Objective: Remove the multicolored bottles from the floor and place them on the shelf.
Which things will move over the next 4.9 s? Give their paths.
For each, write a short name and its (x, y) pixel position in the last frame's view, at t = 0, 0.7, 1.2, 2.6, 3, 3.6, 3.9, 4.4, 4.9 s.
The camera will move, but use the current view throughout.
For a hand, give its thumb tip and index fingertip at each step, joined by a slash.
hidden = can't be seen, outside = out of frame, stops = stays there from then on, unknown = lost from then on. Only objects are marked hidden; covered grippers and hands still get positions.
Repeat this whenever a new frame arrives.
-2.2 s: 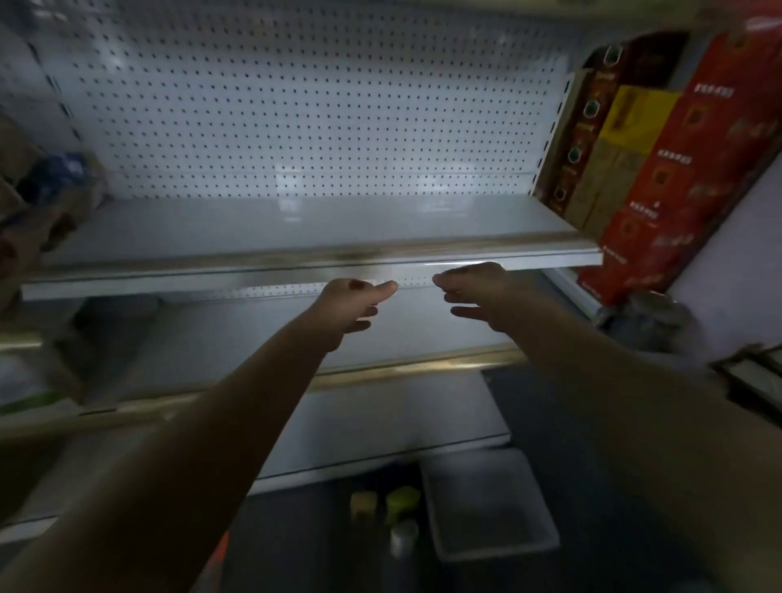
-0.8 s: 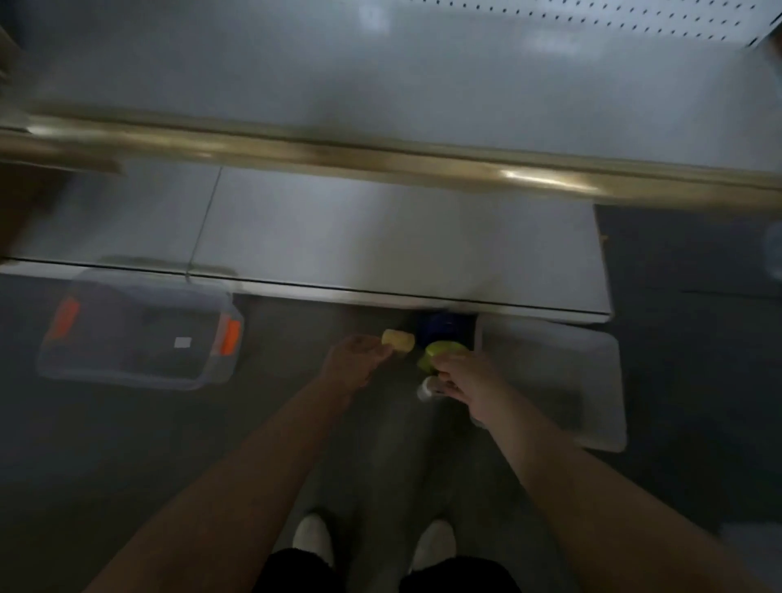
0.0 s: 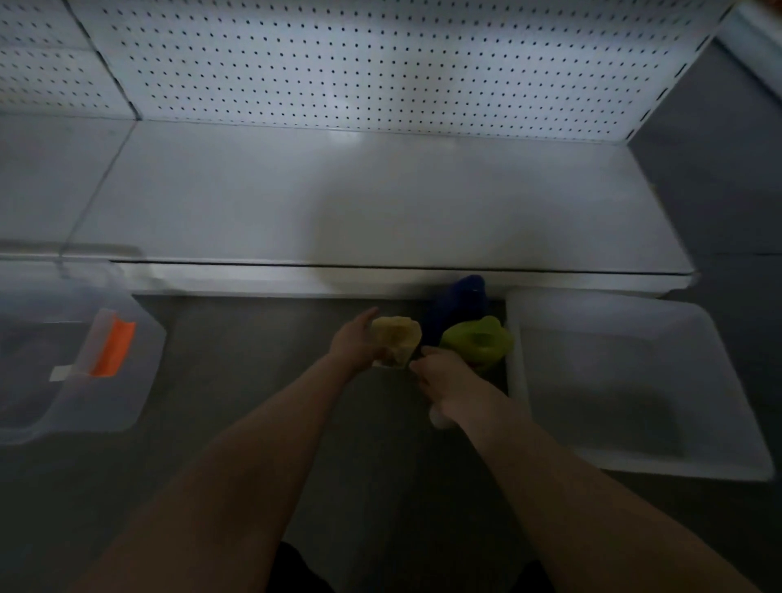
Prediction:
yellow pump bottle with a figure on the label: (395, 340) (377, 358) (361, 360) (364, 312) (424, 238) hidden hidden hidden hidden
left hand: (390, 357)/(377, 311) (370, 358)/(360, 340) (342, 328)/(344, 320) (356, 335)/(337, 305) (401, 266)/(369, 233) unknown
right hand: (408, 366)/(404, 362) (409, 364)/(421, 347) (386, 376)/(401, 351) (394, 332)/(388, 326) (480, 272)/(458, 269) unknown

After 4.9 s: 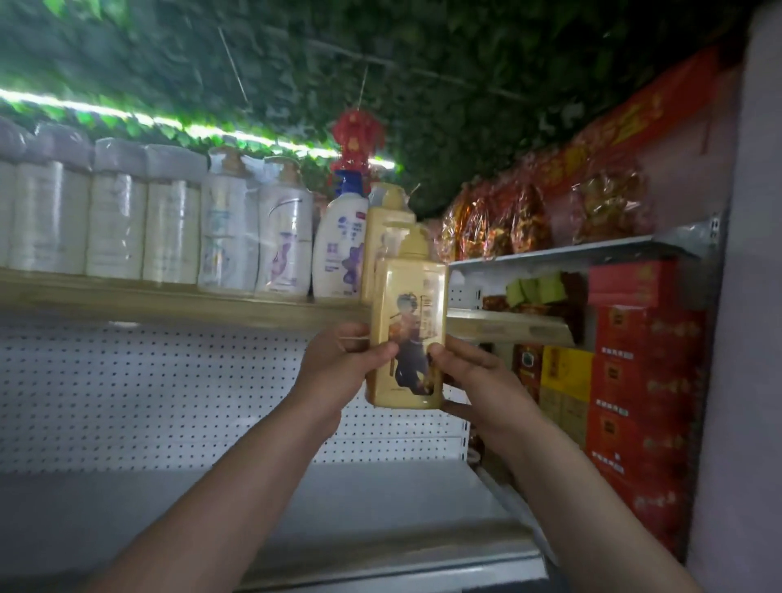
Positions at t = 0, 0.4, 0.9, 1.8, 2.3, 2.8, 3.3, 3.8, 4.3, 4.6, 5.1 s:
yellow pump bottle with a figure on the label: (408, 326) (427, 257) (399, 244) (394, 250) (393, 250) (390, 256) (391, 255) (389, 252) (383, 260) (383, 260) hidden
left hand: (396, 354)/(389, 336) (416, 273)/(403, 261) (394, 257)/(383, 250) (388, 278)/(370, 249) (385, 277)/(366, 256) (376, 282)/(364, 260) (390, 289)/(367, 262) (378, 298)/(343, 275) (334, 399)/(306, 381) (313, 513)/(284, 500) outside
right hand: (432, 349)/(423, 339) (440, 278)/(434, 271) (411, 262)/(406, 258) (401, 278)/(399, 263) (399, 278)/(398, 263) (395, 285)/(395, 270) (393, 285)/(394, 277) (396, 296)/(399, 291) (368, 392)/(375, 386) (347, 508)/(357, 500) outside

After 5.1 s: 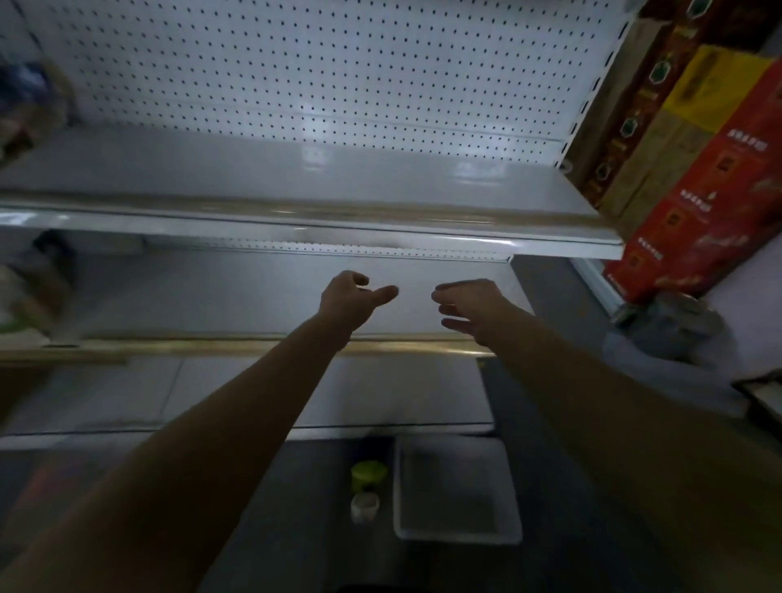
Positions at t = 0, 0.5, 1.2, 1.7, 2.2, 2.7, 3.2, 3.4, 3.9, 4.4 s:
white bottle with a red flower print: (364, 507) (364, 507) (364, 507) (364, 507) (367, 505) (360, 504) (356, 468) (353, 445) (360, 390) (390, 296)
left hand: (399, 289)/(368, 283) (403, 370)/(378, 371) (377, 475)/(364, 478) (359, 510)/(349, 503) (362, 519)/(356, 497) (359, 515)/(352, 500) (352, 483)/(345, 458) (350, 450)/(344, 425) (360, 361)/(354, 352) (394, 247)/(387, 253)
right hand: (432, 298)/(435, 294) (431, 384)/(431, 380) (404, 476)/(410, 477) (387, 511)/(389, 507) (379, 502)/(372, 503) (367, 516)/(363, 499) (367, 467)/(366, 452) (365, 434)/(368, 423) (370, 381)/(372, 372) (399, 299)/(398, 294)

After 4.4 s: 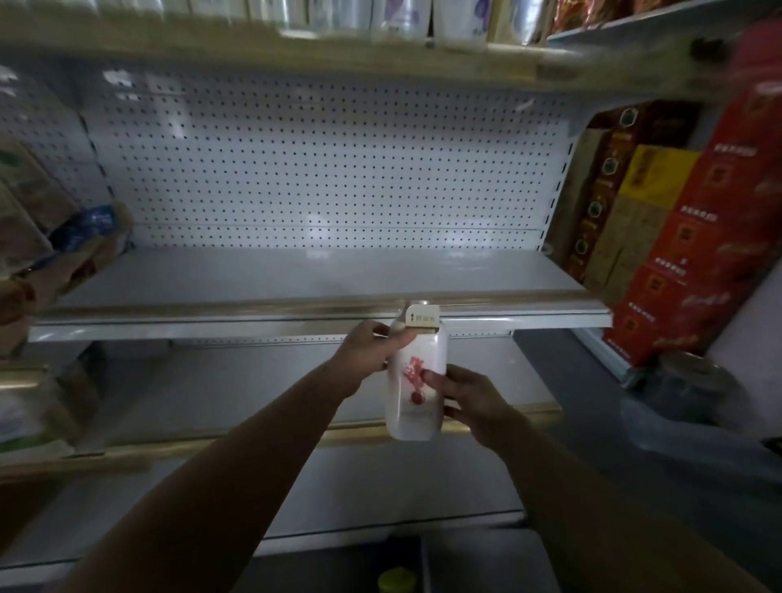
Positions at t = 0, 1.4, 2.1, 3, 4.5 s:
white bottle with a red flower print: (415, 375) (566, 137) outside outside outside
left hand: (415, 333)/(409, 338) (555, 163)/(526, 148) outside outside (585, 32)/(546, 6)
right hand: (423, 377)/(420, 373) (569, 162)/(565, 142) outside (602, 1)/outside outside/(587, 13)

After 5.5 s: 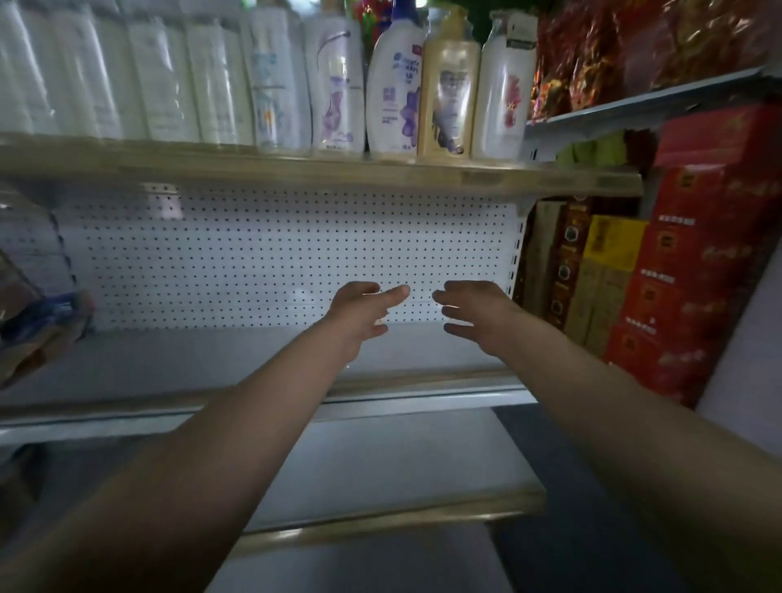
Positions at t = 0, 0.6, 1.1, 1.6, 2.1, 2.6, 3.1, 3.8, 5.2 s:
green pump bottle: hidden outside outside outside outside outside outside outside (219, 397)
left hand: (409, 289)/(381, 290) (375, 489)/(354, 473) outside/(365, 579) outside outside outside outside outside (200, 301)/(207, 304)
right hand: (432, 295)/(440, 291) (397, 485)/(407, 462) outside/(413, 573) outside outside outside outside outside (246, 436)/(266, 393)

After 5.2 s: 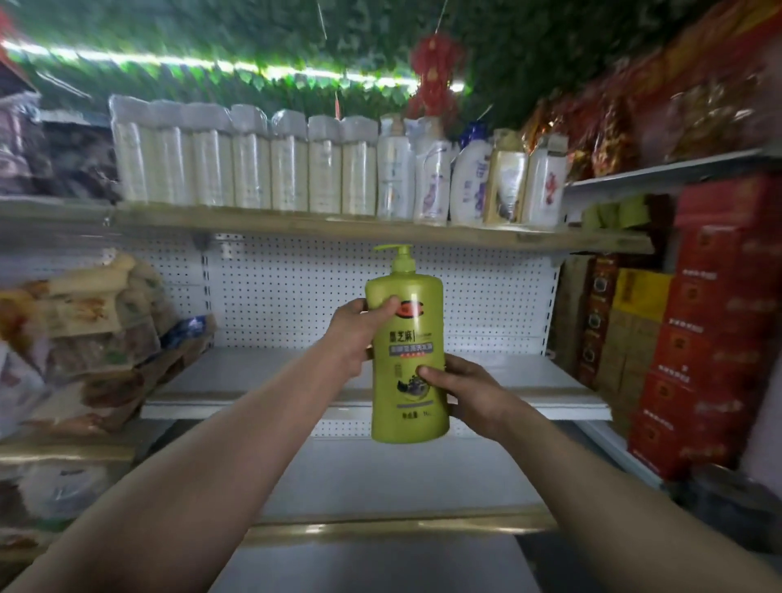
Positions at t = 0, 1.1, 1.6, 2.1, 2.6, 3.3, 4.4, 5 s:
green pump bottle: (407, 352) (566, 228) (614, 173) (612, 166) (598, 173) (577, 182) (583, 182) (592, 179)
left hand: (401, 302)/(391, 306) (566, 258)/(543, 247) (610, 200)/(577, 185) (607, 189)/(579, 175) (592, 194)/(569, 182) (556, 218)/(531, 192) (557, 219)/(527, 193) (553, 239)/(511, 222)
right hand: (418, 375)/(413, 362) (571, 256)/(576, 240) (621, 201)/(611, 183) (613, 192)/(605, 177) (597, 199)/(592, 184) (582, 204)/(578, 192) (587, 205)/(581, 199) (587, 227)/(596, 222)

